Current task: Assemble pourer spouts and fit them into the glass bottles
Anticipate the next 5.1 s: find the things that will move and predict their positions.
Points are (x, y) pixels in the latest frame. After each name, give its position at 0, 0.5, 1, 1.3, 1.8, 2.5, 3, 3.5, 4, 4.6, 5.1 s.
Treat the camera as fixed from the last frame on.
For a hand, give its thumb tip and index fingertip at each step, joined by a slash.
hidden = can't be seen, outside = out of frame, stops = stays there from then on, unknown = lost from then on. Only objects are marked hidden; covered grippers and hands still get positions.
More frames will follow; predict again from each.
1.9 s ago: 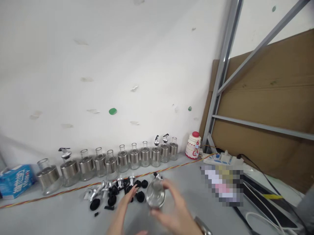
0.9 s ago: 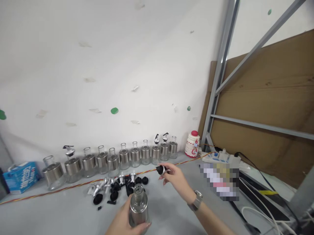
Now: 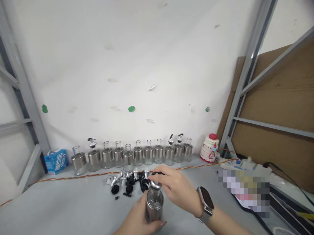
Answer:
glass bottle with steel sleeve: (155, 207) (155, 206) (153, 202) (154, 205) (152, 197) (162, 198) (191, 174) (197, 153) stops
assembled silver and black pourer spout: (156, 183) (155, 186) (154, 180) (152, 178) (151, 178) (162, 178) (200, 159) (199, 140) stops
left hand: (162, 223)/(159, 194) (162, 227)/(159, 191) (151, 198)/(146, 176) (154, 179)/(156, 168) (153, 183)/(156, 173) (165, 206)/(156, 179) (145, 189)/(146, 178) (145, 187)/(145, 183) (124, 171)/(123, 166) (121, 173)/(120, 179) (115, 173)/(114, 173)
right hand: (161, 178)/(148, 179) (163, 185)/(147, 183) (171, 198)/(157, 177) (155, 204)/(151, 179) (148, 196)/(151, 180) (167, 200)/(167, 177) (186, 170)/(192, 162) (194, 148)/(198, 145) (189, 156)/(189, 149) (159, 195)/(153, 188) (160, 192)/(153, 188)

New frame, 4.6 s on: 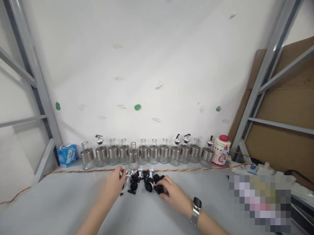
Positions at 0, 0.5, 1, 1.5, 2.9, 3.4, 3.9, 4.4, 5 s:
silver spout body: hidden (119, 171) (125, 173) (120, 176) (146, 183) (148, 186) (147, 184) (146, 185) (144, 182)
black rubber stopper: (159, 189) (160, 187) (162, 187) (165, 188) (154, 187) (151, 188) (148, 188) (145, 189) (144, 185)
left hand: (126, 170)/(125, 176) (121, 170)/(119, 169) (126, 173)/(124, 175) (123, 178)/(119, 176) (148, 181)/(149, 176) (157, 194)/(154, 180) (151, 192)/(150, 181) (151, 190)/(151, 184) (146, 184)/(145, 172)
right hand: (163, 195)/(157, 187) (164, 192)/(157, 187) (164, 192)/(159, 187) (165, 191)/(164, 184) (156, 190)/(154, 187) (159, 195)/(151, 188) (156, 202)/(155, 189) (159, 203)/(152, 185) (158, 207)/(159, 202)

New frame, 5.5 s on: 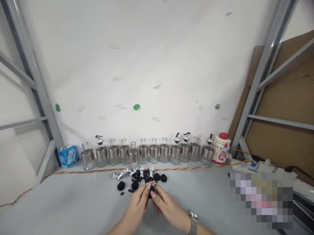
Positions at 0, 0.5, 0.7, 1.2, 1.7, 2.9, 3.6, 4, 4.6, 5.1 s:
black rubber stopper: (152, 193) (152, 191) (151, 189) (154, 195) (154, 194) (152, 193) (152, 188) (153, 191) (155, 197) (157, 201)
left hand: (150, 186)/(154, 184) (148, 186)/(151, 184) (148, 187)/(148, 179) (152, 193)/(153, 192) (154, 193)/(156, 196) (149, 186)/(152, 196) (152, 190)/(151, 199) (155, 198)/(151, 199) (155, 203)/(153, 201) (155, 196)/(153, 203)
right hand: (152, 192)/(150, 196) (151, 193)/(151, 197) (153, 186)/(147, 190) (153, 187)/(150, 197) (153, 189)/(155, 197) (157, 187)/(156, 186) (155, 193)/(151, 184) (155, 204)/(151, 180) (157, 202)/(151, 188) (159, 204)/(151, 193)

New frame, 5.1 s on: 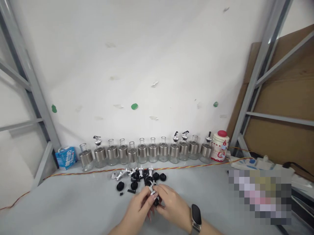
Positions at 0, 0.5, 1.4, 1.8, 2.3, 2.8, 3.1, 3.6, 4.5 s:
silver spout body: (153, 191) (152, 190) (156, 198) (157, 199) (151, 197) (148, 183) (147, 186) (149, 190) (151, 189)
black rubber stopper: (156, 200) (154, 197) (161, 202) (162, 203) (155, 197) (156, 182) (154, 187) (155, 190) (157, 189)
left hand: (154, 195)/(153, 203) (150, 188)/(149, 200) (156, 202)/(154, 200) (155, 204)/(155, 207) (149, 185)/(145, 203) (146, 179)/(148, 190) (146, 182)/(147, 193) (149, 186)/(147, 199) (151, 187)/(153, 196)
right hand: (158, 204)/(150, 192) (153, 201)/(154, 200) (153, 182)/(155, 197) (153, 185)/(156, 195) (157, 189)/(158, 198) (157, 187)/(158, 184) (156, 191)/(158, 186) (156, 195)/(154, 191) (158, 192)/(155, 193)

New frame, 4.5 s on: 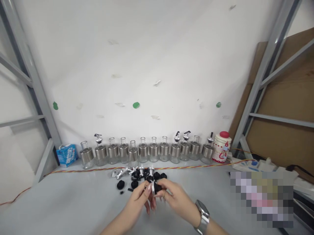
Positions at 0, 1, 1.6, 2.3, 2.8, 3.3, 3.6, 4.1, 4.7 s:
silver spout body: (152, 188) (150, 191) (128, 171) (116, 163) (117, 165) (126, 170) (135, 177) (149, 193) (148, 195)
black rubber stopper: (158, 189) (154, 191) (133, 174) (119, 159) (121, 161) (130, 169) hidden hidden hidden
small black spout tip: (122, 192) (122, 192) (122, 192) (122, 192) (124, 191) (146, 184) (160, 171) (149, 186) (147, 189)
left hand: (152, 186)/(154, 196) (150, 187)/(151, 199) (128, 166)/(133, 176) (116, 162)/(119, 167) (114, 162)/(120, 170) (134, 168)/(127, 166) (144, 178)/(142, 171) (160, 200)/(158, 205) (160, 197)/(160, 198)
right hand: (158, 191)/(156, 192) (153, 194)/(156, 202) (160, 188)/(153, 181) (154, 189)/(145, 186) (122, 190)/(123, 185) (146, 185)/(144, 180) (162, 169)/(160, 171) (151, 182)/(150, 185) (150, 185)/(148, 189)

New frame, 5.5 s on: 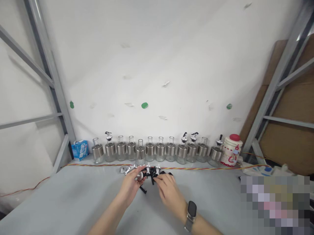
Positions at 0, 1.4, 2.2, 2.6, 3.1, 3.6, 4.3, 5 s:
silver spout body: (139, 176) (150, 181) (157, 190) (157, 185) (158, 188) (158, 187) (161, 187) (158, 187)
black spout lever: (143, 190) (156, 184) (159, 187) (159, 187) (161, 191) (160, 190) (164, 188) (161, 185)
left hand: (142, 166)/(145, 166) (157, 180)/(153, 187) (158, 191)/(159, 189) (157, 190)/(159, 189) (159, 193)/(161, 191) (158, 193)/(161, 191) (158, 187)/(160, 194) (156, 184)/(158, 191)
right hand: (159, 185)/(152, 179) (159, 181)/(160, 189) (162, 181)/(166, 191) (161, 180)/(166, 191) (161, 183)/(168, 194) (160, 182)/(167, 194) (163, 180)/(167, 188) (160, 188)/(167, 194)

